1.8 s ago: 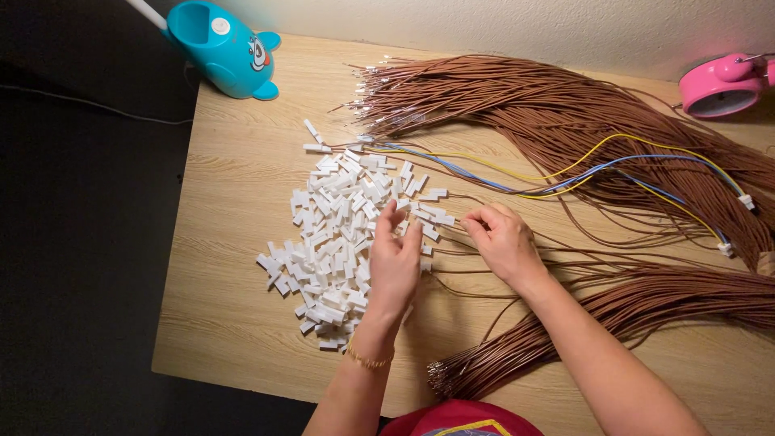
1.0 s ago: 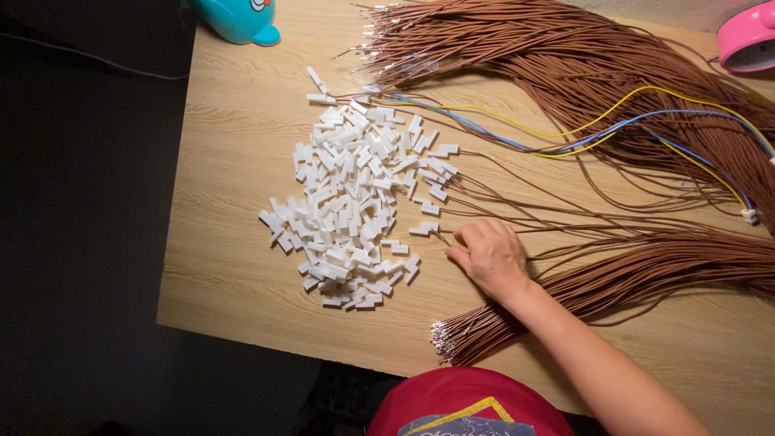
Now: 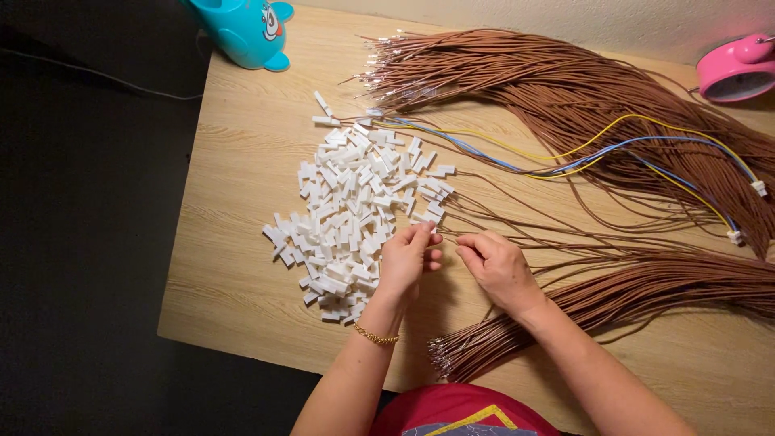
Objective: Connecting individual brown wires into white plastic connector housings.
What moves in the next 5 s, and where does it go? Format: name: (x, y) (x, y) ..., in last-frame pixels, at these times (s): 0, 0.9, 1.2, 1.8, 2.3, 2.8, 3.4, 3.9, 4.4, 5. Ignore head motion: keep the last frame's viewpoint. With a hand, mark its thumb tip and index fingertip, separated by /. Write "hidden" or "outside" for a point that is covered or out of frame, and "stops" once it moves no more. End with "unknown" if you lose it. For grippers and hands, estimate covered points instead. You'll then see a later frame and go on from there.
brown wire: (530, 247) (533, 243) (536, 242) (538, 241) (540, 242) (536, 243) (541, 242) (547, 242) stops
left hand: (426, 225)/(435, 229) (449, 230)/(456, 233) (444, 224)/(450, 227) (444, 221)/(449, 223) (392, 239)/(393, 231) (394, 255)/(397, 253) (438, 243)/(433, 231) (434, 240)/(432, 219) (435, 229)/(439, 213) (435, 228)/(436, 212)
right hand: (460, 249)/(460, 239) (463, 234)/(465, 234) (457, 230)/(465, 229) (464, 226)/(464, 230) (470, 233)/(469, 233) (467, 245)/(469, 242) stops

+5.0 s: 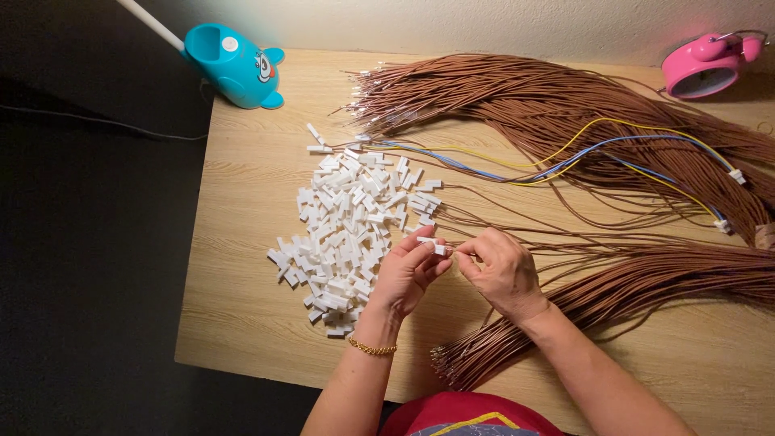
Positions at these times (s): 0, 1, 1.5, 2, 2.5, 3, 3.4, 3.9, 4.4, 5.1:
white plastic connector housing: (434, 246) (439, 252) (440, 249) (437, 251) (437, 219) (423, 295) (422, 291) (448, 177) (441, 176) (441, 176)
brown wire: (539, 249) (532, 251) (529, 253) (528, 254) (524, 237) (525, 273) (531, 275) (558, 237) (532, 232) (532, 232)
brown wire: hidden hidden hidden hidden hidden hidden hidden hidden (547, 288) (541, 252)
left hand: (430, 243)/(432, 228) (436, 247)/(438, 232) (437, 244)/(439, 228) (436, 248)/(437, 233) (397, 233)/(390, 218) (416, 290)/(400, 282) (411, 279)/(402, 282) (405, 285)/(402, 277) (405, 291)/(400, 293) (398, 290)/(396, 293)
right hand: (461, 253)/(465, 252) (452, 261)/(456, 257) (459, 257)/(463, 254) (453, 260)/(456, 259) (455, 223)/(457, 217) (483, 315)/(479, 308) (460, 297)/(469, 279) (485, 225)/(496, 210) (488, 309)/(489, 309) (469, 246)/(468, 239)

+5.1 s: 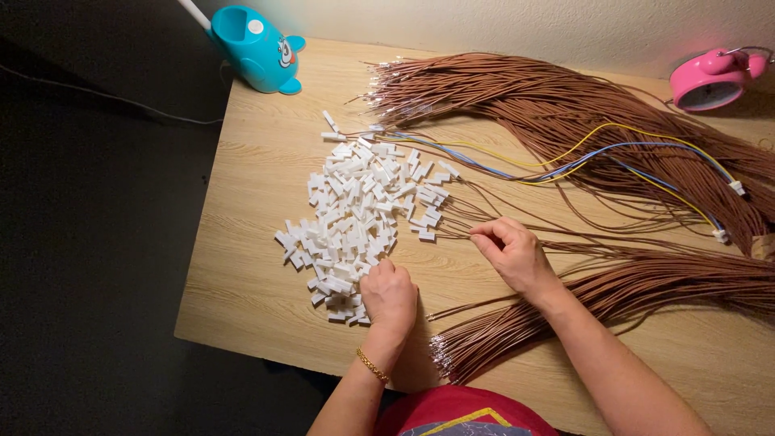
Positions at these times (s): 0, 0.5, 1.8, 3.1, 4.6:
brown wire: (547, 247) (548, 245) (556, 244) stops
left hand: (403, 282)/(400, 284) (424, 226)/(431, 226) (436, 227)/(442, 220) stops

